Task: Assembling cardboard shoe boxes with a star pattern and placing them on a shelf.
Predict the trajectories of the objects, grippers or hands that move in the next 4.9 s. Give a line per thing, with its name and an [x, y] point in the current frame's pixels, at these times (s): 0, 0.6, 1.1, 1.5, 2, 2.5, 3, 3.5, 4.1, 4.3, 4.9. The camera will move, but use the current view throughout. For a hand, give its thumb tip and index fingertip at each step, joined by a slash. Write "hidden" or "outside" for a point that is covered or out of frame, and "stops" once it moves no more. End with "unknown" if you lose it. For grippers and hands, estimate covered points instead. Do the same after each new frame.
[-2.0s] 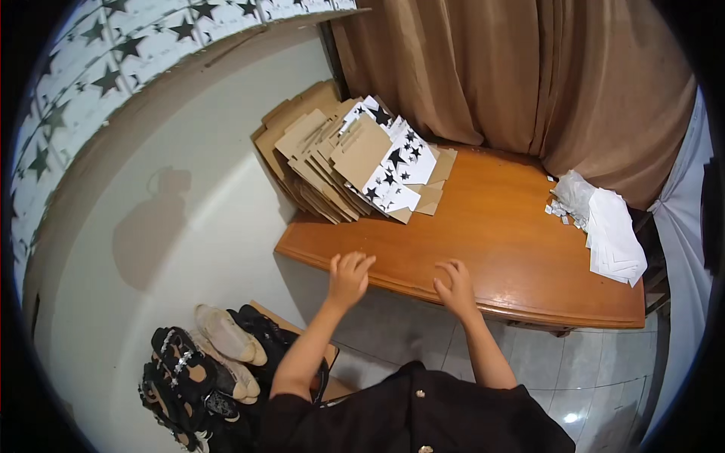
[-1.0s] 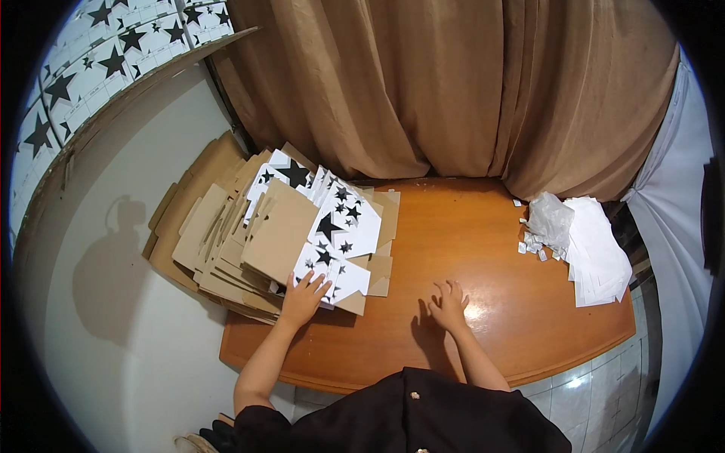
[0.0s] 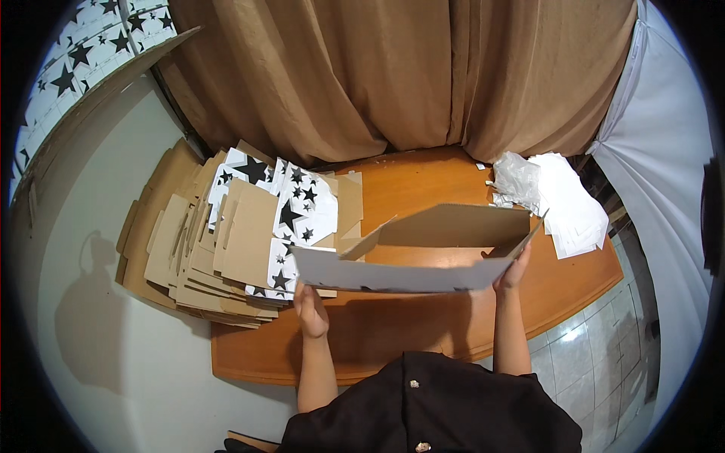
star-patterned cardboard shoe box: [413, 255] [425, 308] [435, 310] [437, 292] [434, 298] [436, 296] [437, 297] [439, 296] [431, 294] stops
left hand: [305, 286]/[311, 266] [332, 304]/[347, 290] [371, 268]/[383, 258] [373, 276]/[380, 270] [368, 277]/[379, 281] [360, 317]/[359, 303] [396, 302]/[389, 279] [395, 301]/[391, 284] [436, 311]/[433, 283] [421, 306]/[416, 282] [399, 319]/[398, 292]
right hand: [529, 243]/[509, 228] [508, 248]/[504, 245] [506, 261]/[496, 265] [486, 273]/[484, 276] [492, 281]/[494, 283] [519, 300]/[517, 287] [503, 295]/[494, 289] [514, 300]/[515, 282] [472, 312]/[467, 303] [465, 311]/[463, 303] [476, 296]/[483, 280]

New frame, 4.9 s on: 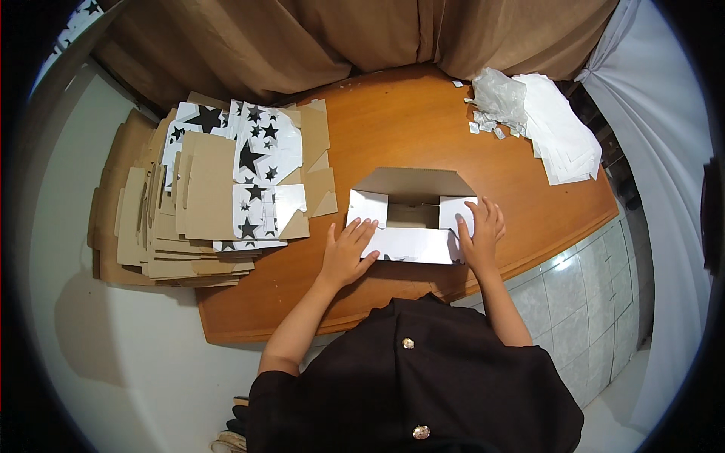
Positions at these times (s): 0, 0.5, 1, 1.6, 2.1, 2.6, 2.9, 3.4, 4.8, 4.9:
star-patterned cardboard shoe box: [411, 221] [412, 227] [413, 227] [427, 193] [437, 212] [440, 208] [437, 210] [436, 212] [477, 184] [477, 184]
left hand: [378, 253]/[374, 222] [358, 195]/[352, 179] [378, 209]/[340, 184] [357, 203]/[338, 177] [389, 259]/[382, 247] [390, 249]/[390, 224] [432, 242]/[441, 220] unknown
right hand: [463, 223]/[469, 205] [465, 207]/[468, 194] [463, 211]/[486, 191] [511, 201]/[504, 197] [503, 239]/[500, 236] [462, 235]/[459, 204] [436, 262]/[451, 231] [431, 258]/[448, 227] [562, 171]/[563, 164] [562, 168]/[563, 162]

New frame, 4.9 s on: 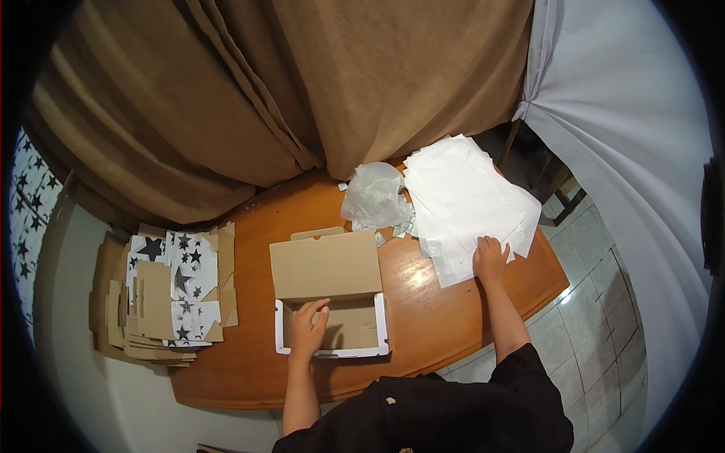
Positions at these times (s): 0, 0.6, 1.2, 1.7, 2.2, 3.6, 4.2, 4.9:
white tissue paper sheet: [468, 204] [475, 203] [503, 305] [450, 276] [298, 288] [326, 316] [332, 317] [337, 324]
left hand: [325, 311]/[327, 303] [355, 312]/[357, 304] [478, 295]/[481, 291] [375, 289]/[369, 283] [232, 299]/[238, 298] [324, 306]/[327, 283] [349, 332]/[363, 316] [354, 338]/[368, 329]
right hand: [479, 251]/[481, 243] [478, 263]/[479, 261] [520, 334]/[542, 319] [482, 318]/[489, 303] [393, 317]/[393, 312] [381, 320]/[383, 319] [386, 318]/[395, 307] [386, 318]/[393, 309]

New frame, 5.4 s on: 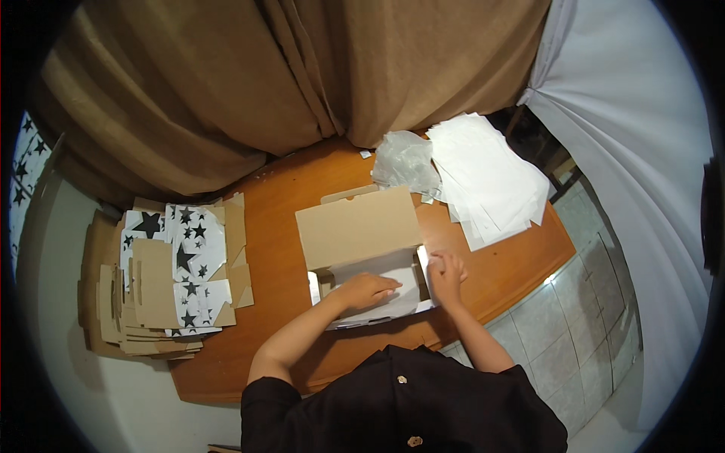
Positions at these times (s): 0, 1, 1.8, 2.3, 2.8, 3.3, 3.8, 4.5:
small white silica gel packet: hidden [432, 245] [445, 273] [456, 270] hidden hidden hidden hidden
left hand: [391, 296]/[399, 288] [362, 331]/[359, 320] [411, 291]/[406, 301] [379, 283]/[382, 293] [373, 290]/[367, 283] [360, 264]/[359, 252] [357, 296]/[356, 293] [344, 282]/[346, 279]
right hand: [431, 265]/[434, 257] [433, 256]/[435, 248] [445, 278]/[449, 272] [453, 274]/[454, 270] [402, 284]/[413, 257] [404, 283]/[418, 233] [413, 282]/[414, 234] [406, 275]/[400, 274]

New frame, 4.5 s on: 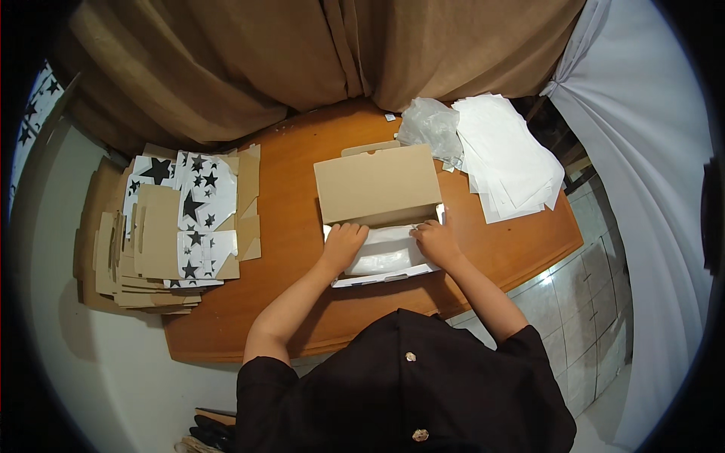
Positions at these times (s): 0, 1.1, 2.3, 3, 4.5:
star-patterned cardboard shoe box: [382, 223] [386, 223] [389, 241] [390, 238] [367, 243]
left hand: [358, 239]/[361, 236] [355, 290]/[352, 277] [380, 301]/[385, 288] [370, 277]/[368, 264] [308, 269]/[309, 253]
right hand: [421, 238]/[416, 237] [434, 172]/[446, 161] [420, 267]/[448, 239] [426, 270]/[425, 261] [426, 239]/[427, 222]

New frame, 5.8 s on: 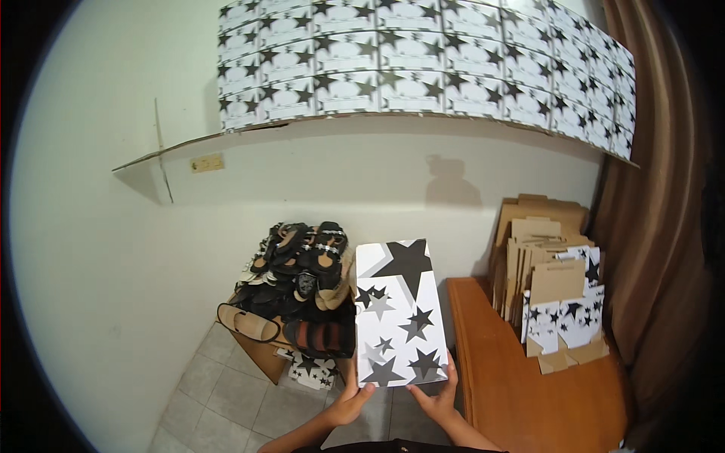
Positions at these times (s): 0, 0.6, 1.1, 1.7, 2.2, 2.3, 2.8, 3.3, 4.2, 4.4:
star-patterned cardboard shoe box: [399, 314] [215, 238] [159, 174] [161, 137] [188, 118] [195, 118] [212, 116] [211, 115] [211, 115] hidden
left hand: [375, 384]/[360, 352] [218, 339]/[221, 320] [126, 221]/[133, 201] [122, 164]/[133, 148] [165, 125]/[169, 114] [176, 123]/[177, 116] [200, 120]/[199, 118] [203, 123]/[200, 116] [272, 265]/[263, 241] [323, 303]/[311, 273]
right hand: [406, 388]/[448, 362] [227, 312]/[234, 284] [187, 214]/[175, 179] [162, 165]/[159, 136] [200, 134]/[198, 120] [206, 135]/[204, 122] [212, 135]/[222, 122] [208, 137]/[220, 123] [387, 331]/[389, 324] [451, 384]/[455, 378]

